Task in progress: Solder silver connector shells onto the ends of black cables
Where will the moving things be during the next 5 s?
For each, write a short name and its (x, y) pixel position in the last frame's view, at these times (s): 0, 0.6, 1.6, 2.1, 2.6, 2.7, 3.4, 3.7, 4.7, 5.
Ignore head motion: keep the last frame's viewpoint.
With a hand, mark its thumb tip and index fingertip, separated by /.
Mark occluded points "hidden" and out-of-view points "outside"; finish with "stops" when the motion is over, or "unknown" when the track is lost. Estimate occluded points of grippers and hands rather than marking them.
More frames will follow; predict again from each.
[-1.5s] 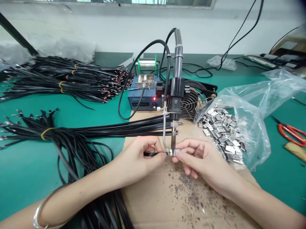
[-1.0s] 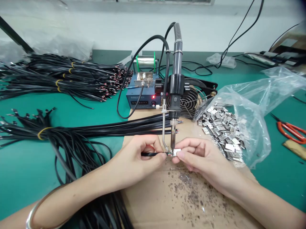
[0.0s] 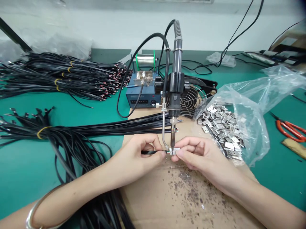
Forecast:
black flat cable: (149, 152) (149, 153) (149, 153) (148, 153) (149, 154) (149, 153) (151, 155) (152, 157) (149, 154) (149, 154)
left hand: (165, 153)/(160, 161) (167, 153)/(160, 162) (167, 153)/(160, 162) (168, 152)/(160, 161) (166, 153)/(160, 162) (166, 153)/(160, 161) (167, 156)/(160, 163) (167, 159)/(161, 165) (166, 155)/(161, 160) (166, 154)/(160, 161)

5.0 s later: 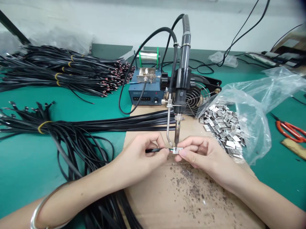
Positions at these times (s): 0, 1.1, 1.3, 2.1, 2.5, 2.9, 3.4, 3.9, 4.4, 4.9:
black flat cable: (153, 150) (156, 157) (156, 161) (158, 174) (154, 157) (152, 151) stops
silver connector shell: (178, 151) (179, 163) (177, 169) (179, 187) (179, 159) (179, 152) stops
left hand: (169, 151)/(164, 157) (172, 162)/(167, 167) (171, 167)/(167, 172) (172, 186)/(168, 191) (172, 159)/(166, 166) (169, 151)/(165, 160) (169, 151)/(163, 159) (170, 151)/(163, 158) (170, 151)/(164, 158) (170, 151)/(168, 157)
right hand: (175, 151)/(174, 151) (177, 157)/(174, 163) (176, 166)/(173, 174) (181, 178)/(178, 183) (176, 164)/(174, 159) (175, 154)/(178, 153) (174, 154)/(177, 152) (176, 153)/(177, 151) (176, 154)/(177, 153) (175, 155)/(177, 153)

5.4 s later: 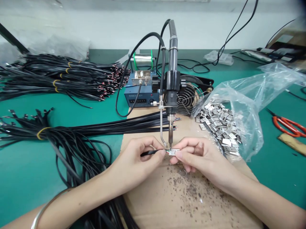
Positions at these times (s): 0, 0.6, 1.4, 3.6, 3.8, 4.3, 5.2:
black flat cable: hidden hidden hidden (110, 128) (104, 123) (118, 137) (157, 180)
left hand: (165, 151)/(164, 159) (165, 151)/(164, 159) (168, 157)/(167, 165) (117, 131)/(115, 130) (112, 122)/(104, 127) (50, 101)/(35, 118) (160, 181)/(156, 188)
right hand: (171, 157)/(174, 156) (171, 156)/(172, 155) (171, 159)/(172, 159) (202, 127)/(201, 131) (201, 128)/(201, 132) (212, 139)/(210, 144) (167, 186)/(169, 189)

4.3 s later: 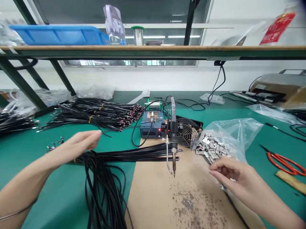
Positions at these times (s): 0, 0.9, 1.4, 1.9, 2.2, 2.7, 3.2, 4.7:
black flat cable: (136, 163) (166, 203) (154, 206) (153, 212) (154, 208) (148, 216) (147, 213) (159, 176)
silver connector shell: hidden (179, 218) (198, 197) (168, 220) (166, 215) (193, 201) (163, 224) (178, 175)
left hand: (104, 134)/(95, 145) (169, 202)/(165, 211) (158, 204)/(150, 217) (158, 211)/(152, 228) (160, 206)/(153, 222) (153, 211)/(147, 227) (153, 210)/(147, 225) (169, 176)/(166, 184)
right hand: (209, 169)/(209, 174) (174, 210)/(177, 215) (185, 193)/(194, 209) (166, 211)/(169, 215) (165, 200)/(171, 217) (177, 194)/(187, 210) (157, 210)/(164, 218) (175, 176)/(176, 175)

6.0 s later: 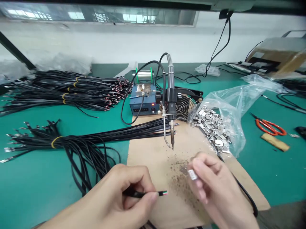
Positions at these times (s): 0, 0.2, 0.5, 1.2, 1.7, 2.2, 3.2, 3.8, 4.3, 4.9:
black flat cable: (147, 194) (145, 189) (143, 192) (142, 190) (143, 192) (145, 192) (137, 187) (145, 182) (154, 153) (155, 151)
silver connector shell: (192, 174) (166, 204) (161, 204) (167, 190) hidden hidden (163, 202) (158, 189) (179, 157) (176, 147)
left hand: (154, 188)/(144, 203) (154, 186)/(144, 202) (155, 187)/(145, 207) (154, 185)/(142, 199) (156, 189)/(143, 201) (156, 190)/(145, 200) (150, 182)/(138, 201) (158, 177)/(151, 195) (163, 153)/(161, 161) (165, 150)/(163, 157)
right hand: (181, 168)/(184, 185) (161, 193)/(165, 192) (154, 192)/(160, 195) (166, 184)/(161, 186) (167, 189)/(159, 182) (170, 190)/(160, 193) (161, 186)/(164, 190) (160, 177)/(162, 193) (178, 161)/(180, 158) (172, 152)/(173, 147)

